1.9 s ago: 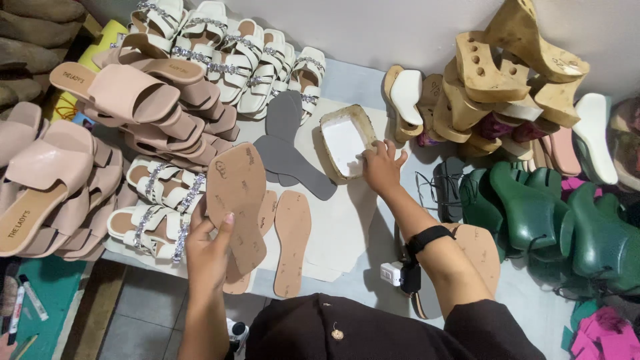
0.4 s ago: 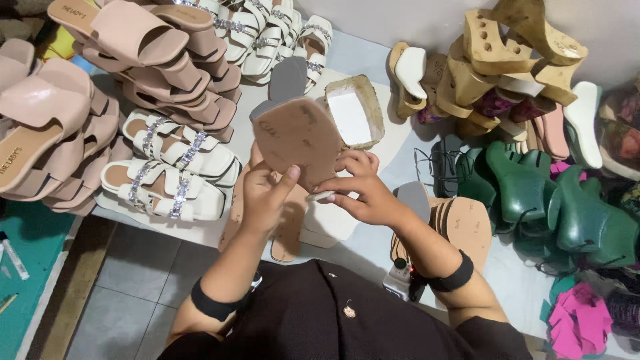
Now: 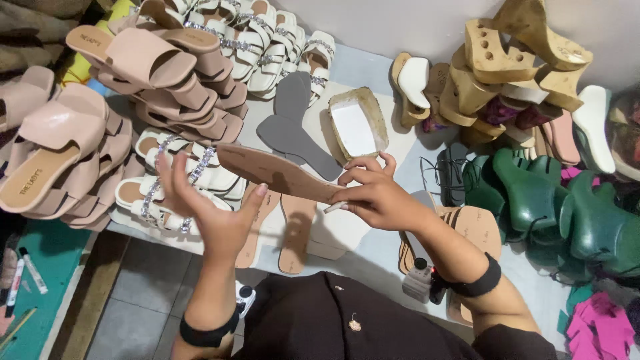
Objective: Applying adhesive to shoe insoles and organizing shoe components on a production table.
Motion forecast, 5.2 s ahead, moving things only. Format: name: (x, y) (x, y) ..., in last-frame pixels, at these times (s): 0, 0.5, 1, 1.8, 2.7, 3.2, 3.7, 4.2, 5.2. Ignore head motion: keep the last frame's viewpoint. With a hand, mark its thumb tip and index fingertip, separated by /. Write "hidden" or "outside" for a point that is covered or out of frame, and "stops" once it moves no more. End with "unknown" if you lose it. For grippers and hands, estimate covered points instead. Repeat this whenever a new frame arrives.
tan insole with small print: (278, 173) (317, 200) (321, 198) (305, 184) (316, 216) (264, 215) (241, 187) (250, 179) (279, 203)
small round glue sponge: (335, 206) (332, 216) (351, 177) (361, 172) (350, 180) (340, 196) (356, 157) (361, 124) (313, 164)
left hand: (261, 191)/(197, 153) (310, 208)/(304, 210) (305, 207)/(300, 206) (284, 203)/(282, 198) (293, 231)/(290, 224) (246, 229)/(240, 224) (233, 191)/(227, 193) (244, 182)/(238, 180) (268, 212)/(266, 215)
right hand: (343, 210)/(334, 205) (342, 227)/(332, 222) (363, 179)/(345, 181) (368, 178)/(358, 177) (365, 189)/(347, 186) (346, 205)/(339, 200) (354, 156)/(359, 156) (358, 130)/(363, 129) (326, 167)/(306, 171)

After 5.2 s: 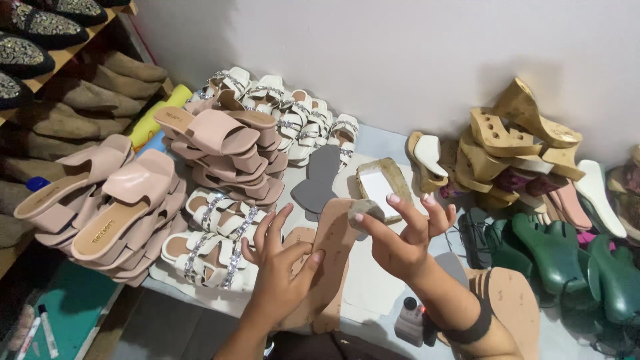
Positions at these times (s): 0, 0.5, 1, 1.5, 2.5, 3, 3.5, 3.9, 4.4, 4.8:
tan insole with small print: (328, 250) (332, 256) (315, 241) (325, 242) (319, 225) (313, 216) (315, 214) (305, 215) (271, 198) (295, 207)
small round glue sponge: (364, 213) (358, 213) (365, 222) (359, 204) (341, 229) (351, 231) (336, 206) (331, 229) (339, 252) (322, 211)
left hand: (320, 258)/(315, 262) (324, 261)/(317, 262) (306, 246)/(300, 254) (313, 246)/(310, 245) (307, 228)/(305, 233) (303, 219)/(296, 228) (302, 217)/(299, 223) (294, 214)/(292, 220) (262, 204)/(259, 212) (285, 215)/(282, 216)
right hand: (375, 215)/(359, 219) (357, 220)/(349, 221) (376, 228)/(362, 228) (375, 204)/(359, 201) (359, 230)/(341, 227) (358, 232)/(349, 231) (351, 204)/(335, 206) (343, 224)/(330, 226) (337, 253)/(335, 256) (335, 208)/(318, 212)

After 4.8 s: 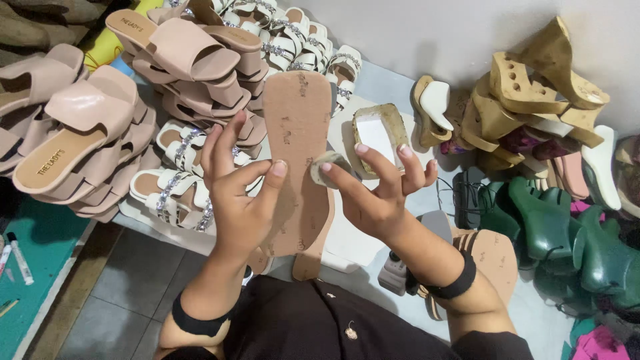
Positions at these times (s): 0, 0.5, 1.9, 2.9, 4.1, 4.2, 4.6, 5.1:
tan insole with small print: (297, 160) (275, 122) (277, 159) (300, 240) (273, 209) (271, 209) (273, 207) (269, 212)
small round glue sponge: (328, 168) (326, 192) (328, 212) hidden (364, 239) stops
left hand: (285, 168)/(280, 169) (270, 139)/(277, 140) (265, 140)/(264, 142) (316, 240)/(312, 236) (240, 270)/(239, 234) (236, 272)/(236, 238) (237, 279)/(231, 246) (235, 287)/(233, 249)
right hand: (343, 166)/(324, 168) (341, 187)/(324, 194) (332, 217)/(325, 217) (341, 273)/(334, 220) (260, 235)/(281, 242) (253, 234)/(276, 239) (258, 240)/(271, 239) (246, 251)/(262, 252)

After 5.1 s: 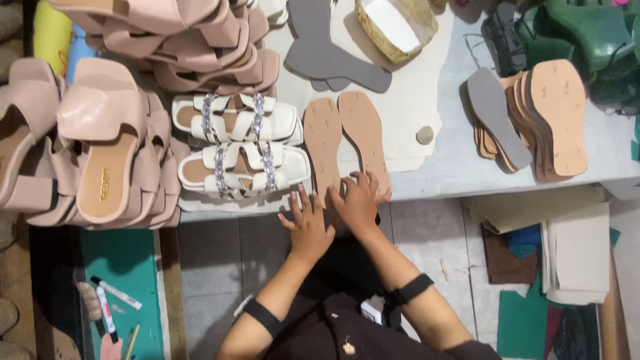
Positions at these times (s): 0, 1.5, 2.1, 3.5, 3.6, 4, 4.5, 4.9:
gray-backed tan insole with black marks: (497, 117) (497, 117) (508, 110) (428, 138) (421, 127) (412, 83) (390, 46) (402, 40)
small round glue sponge: (424, 135) (424, 135) (424, 135) (437, 135) (440, 133) (446, 3) (410, 12) (418, 14)
left hand: (334, 225)/(315, 195) (362, 205)/(355, 182) (476, 169)/(473, 152) (420, 153)/(406, 154) (414, 140)/(403, 143) (406, 101)/(394, 103) (387, 68)/(377, 75) (394, 61)/(380, 64)
right hand: (330, 190)/(342, 185) (471, 143)/(490, 126) (501, 140)/(512, 139) (445, 138)/(441, 125) (448, 137)/(443, 129) (447, 6)/(449, 4) (411, 14)/(414, 14) (420, 19)/(419, 13)

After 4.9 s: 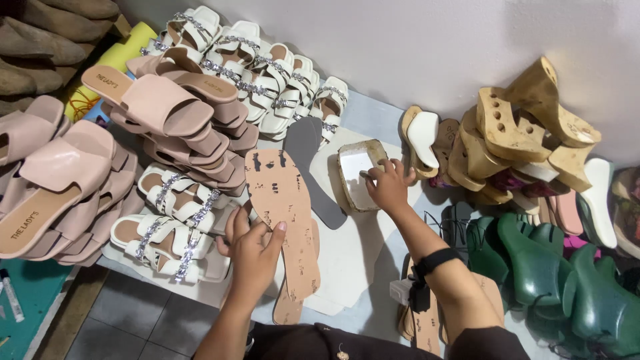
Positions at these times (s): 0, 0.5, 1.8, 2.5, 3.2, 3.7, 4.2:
gray-backed tan insole with black marks: (286, 218) (312, 250) (314, 335) (319, 310) (277, 316) (302, 312) (284, 296)
small round glue sponge: (367, 176) (387, 241) (366, 285) (367, 296) (354, 262) (337, 286) (348, 273)
left hand: (283, 227)/(277, 220) (298, 270)/(285, 276) outside (292, 331)/(279, 336) (255, 348)/(245, 351) (277, 338)/(267, 342) (265, 329)/(249, 346)
right hand: (367, 181)/(369, 176) (394, 239)/(382, 240) (374, 284)/(354, 291) (374, 293)/(354, 307) (367, 262)/(350, 273) (352, 283)/(324, 302) (360, 274)/(339, 281)

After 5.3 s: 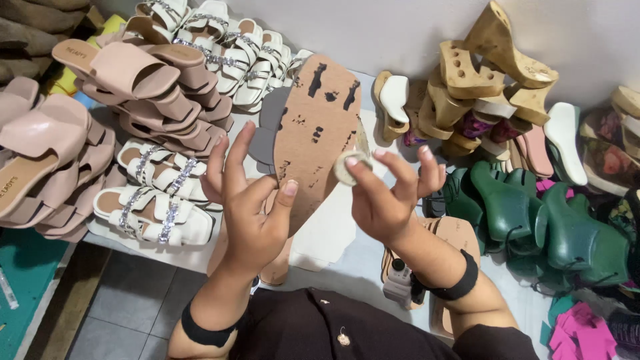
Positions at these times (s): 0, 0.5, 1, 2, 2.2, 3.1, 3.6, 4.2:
gray-backed tan insole with black marks: (312, 145) (314, 132) (310, 145) (285, 167) (281, 164) (257, 166) (272, 176) (280, 171)
small round glue sponge: (351, 166) (316, 220) (339, 196) (302, 237) (298, 247) (342, 204) (347, 143) (345, 153)
left hand: (297, 184)/(281, 202) (304, 169)/(292, 189) (303, 184)/(293, 202) (288, 209)/(290, 213) (282, 202)/(286, 207) (254, 191)/(255, 191) (267, 193)/(258, 200) (277, 183)/(270, 191)
right hand: (360, 169)/(349, 164) (321, 216)/(310, 217) (344, 196)/(334, 195) (300, 240)/(299, 241) (297, 249)/(291, 247) (342, 206)/(339, 202) (349, 148)/(351, 145) (344, 160)/(345, 154)

